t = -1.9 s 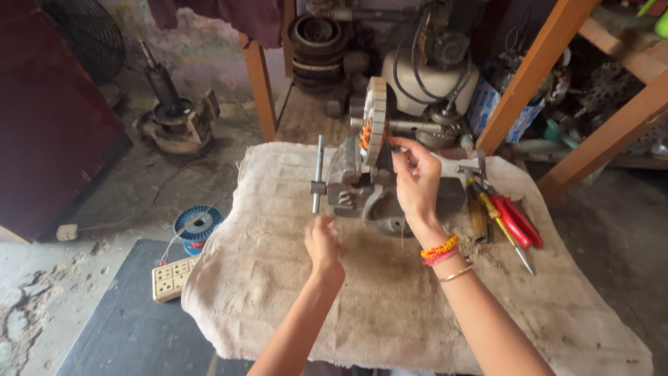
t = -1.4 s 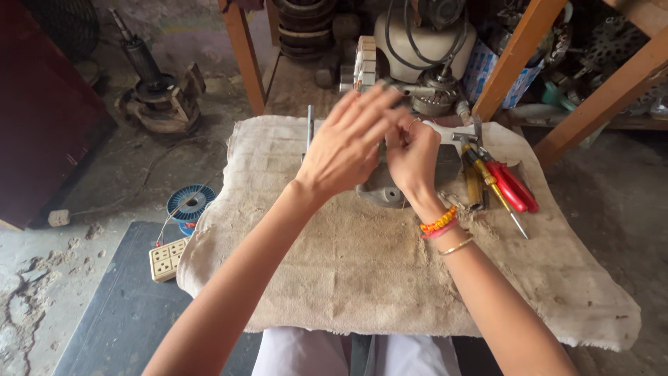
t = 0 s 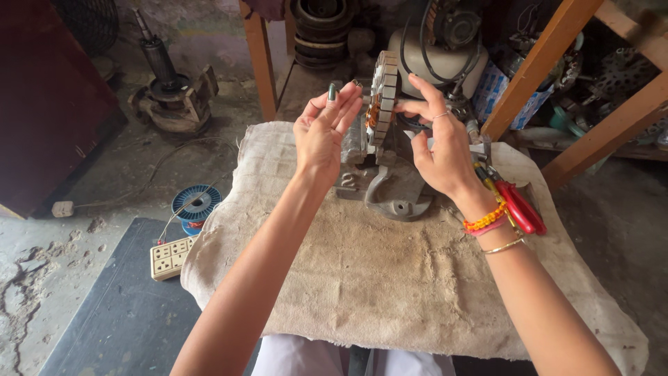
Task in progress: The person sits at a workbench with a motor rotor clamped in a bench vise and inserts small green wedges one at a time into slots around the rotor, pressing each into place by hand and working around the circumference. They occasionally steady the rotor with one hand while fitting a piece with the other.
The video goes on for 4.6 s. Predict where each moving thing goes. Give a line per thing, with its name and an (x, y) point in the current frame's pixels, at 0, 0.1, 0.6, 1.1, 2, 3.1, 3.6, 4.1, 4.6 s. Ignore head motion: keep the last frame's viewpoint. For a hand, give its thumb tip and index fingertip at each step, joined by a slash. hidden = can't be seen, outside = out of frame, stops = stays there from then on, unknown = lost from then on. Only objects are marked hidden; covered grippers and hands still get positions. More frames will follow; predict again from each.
thin copper wire: (353, 104) (352, 103) (378, 91) (410, 101) (417, 146) (358, 112) (384, 98) (416, 104) (426, 147)
left hand: (336, 95)/(338, 97) (338, 94)/(337, 94) (349, 78)/(348, 81) (366, 93)/(367, 88) (397, 155)/(407, 148) (347, 110)/(349, 110) (345, 99)/(340, 106) (361, 100)/(353, 100) (386, 124)/(405, 110)
right hand: (418, 133)/(417, 78) (423, 121)/(430, 71) (402, 100)/(406, 77) (435, 96)/(450, 72) (441, 165)/(437, 123) (422, 124)/(402, 73) (409, 94)/(430, 74) (441, 100)/(450, 82) (454, 174)/(452, 144)

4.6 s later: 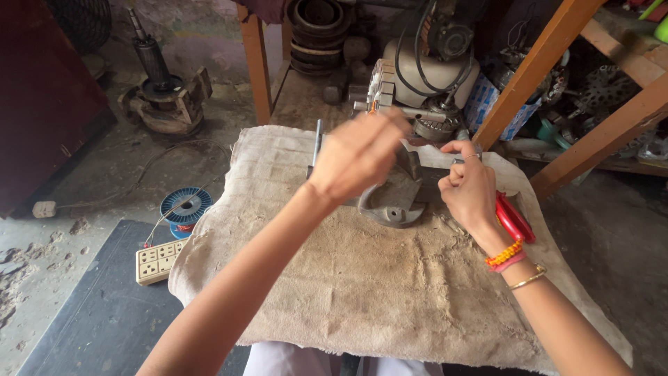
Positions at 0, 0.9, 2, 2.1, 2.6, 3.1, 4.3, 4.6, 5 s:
thin copper wire: (420, 155) (375, 140) (351, 114) (352, 115) (389, 95) (408, 106) (397, 155) (378, 137) (355, 118)
left hand: (381, 131)/(399, 118) (372, 138)/(380, 142) (324, 102)/(340, 111) (323, 99)/(343, 102) (362, 91)/(365, 98) (368, 95)/(367, 93) (386, 154)/(391, 144) (371, 133)/(384, 135) (335, 106)/(345, 123)
right hand: (446, 182)/(444, 152) (423, 139)/(393, 89) (421, 129)/(414, 79) (421, 128)/(421, 83) (412, 94)/(425, 81) (427, 103)/(441, 89) (413, 155)/(395, 99) (416, 156)/(387, 96) (417, 137)/(391, 75)

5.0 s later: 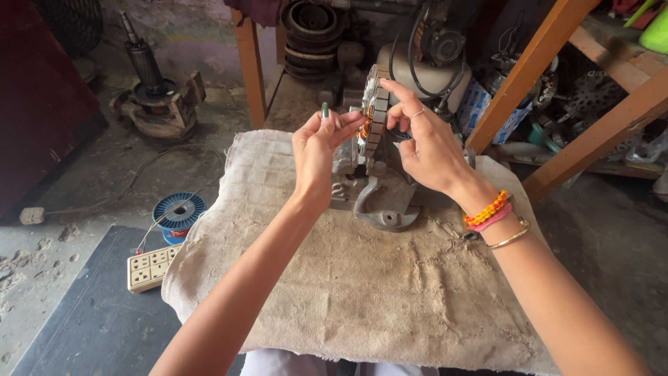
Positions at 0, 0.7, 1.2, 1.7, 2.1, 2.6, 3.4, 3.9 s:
thin copper wire: (350, 123) (347, 124) (398, 104) (406, 170) (408, 178) (395, 153) (358, 122) (351, 121)
left hand: (330, 111)/(340, 127) (326, 104)/(337, 116) (353, 109)/(353, 103) (351, 125)/(362, 103) (390, 170)/(397, 150) (378, 156)/(381, 149) (335, 115)/(339, 122) (330, 114)/(333, 120)
right hand: (411, 142)/(386, 80) (373, 149)/(375, 109) (418, 96)/(436, 77) (425, 187)/(423, 164) (419, 204)/(418, 166) (415, 154)/(387, 102) (413, 140)/(395, 93) (409, 136)/(393, 89)

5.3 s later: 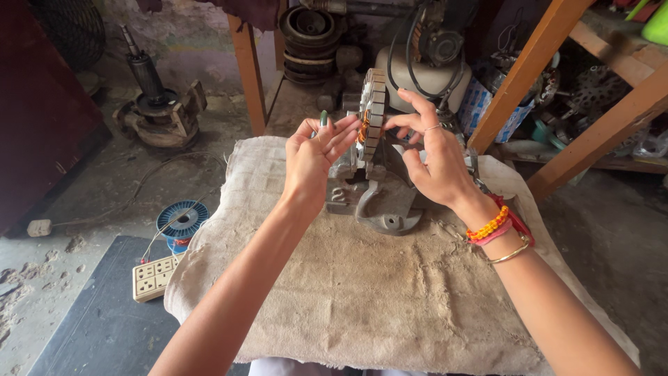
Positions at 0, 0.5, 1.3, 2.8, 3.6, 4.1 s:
thin copper wire: (349, 127) (348, 117) (406, 118) hidden hidden hidden
left hand: (326, 120)/(330, 127) (336, 109)/(341, 116) (358, 110)/(360, 98) (368, 219)/(370, 216) (365, 234)/(364, 230) (378, 246)/(378, 241)
right hand: (410, 148)/(405, 89) (418, 133)/(428, 81) (431, 115)/(443, 93) (375, 222)/(381, 200) (370, 241)/(373, 219) (385, 251)/(389, 226)

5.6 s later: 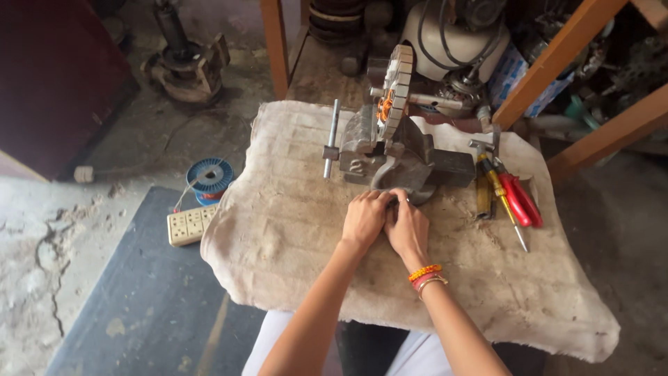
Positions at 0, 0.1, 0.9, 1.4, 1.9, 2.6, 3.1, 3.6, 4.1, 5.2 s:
thin copper wire: hidden hidden (406, 130) (408, 135) (408, 121) (405, 111) (412, 137) (407, 126) (373, 106) (383, 97)
left hand: (386, 204)/(389, 195) (387, 204)/(390, 196) (385, 213)/(389, 210) (383, 157)/(391, 131) (395, 138)/(402, 123) (391, 124)/(394, 116) (391, 137)/(402, 121) (378, 111)/(386, 110) (356, 103)/(363, 101) (373, 102)/(379, 93)
right hand: (389, 207)/(391, 191) (391, 208)/(394, 192) (404, 123)/(423, 96) (417, 140)/(428, 99) (420, 127)/(433, 80) (419, 101)/(433, 47) (426, 130)/(421, 76) (437, 135)/(427, 77) (438, 129)/(422, 78) (394, 97)/(408, 50)

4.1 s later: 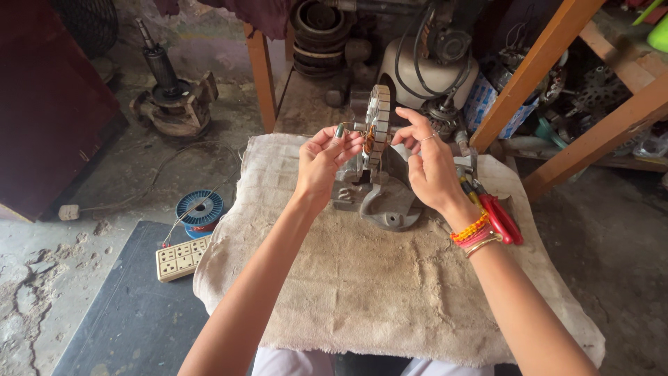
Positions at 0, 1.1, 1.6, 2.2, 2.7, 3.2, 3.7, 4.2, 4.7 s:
thin copper wire: (357, 136) (366, 128) (379, 124) (366, 128) (413, 139) (413, 180) (378, 209) (376, 200) (385, 203)
left hand: (341, 133)/(348, 131) (357, 132)/(362, 124) (357, 148)/(365, 114) (358, 153)/(358, 111) (349, 158)/(362, 118) (350, 164)/(354, 138) (371, 210)/(374, 199) (372, 241)/(380, 232) (374, 245)/(382, 236)
right hand: (419, 155)/(401, 110) (376, 128)/(386, 86) (389, 119)/(388, 90) (378, 122)/(367, 93) (419, 132)/(422, 94) (426, 181)/(440, 141) (381, 234)/(393, 199) (375, 206)/(391, 181) (387, 213)/(408, 183)

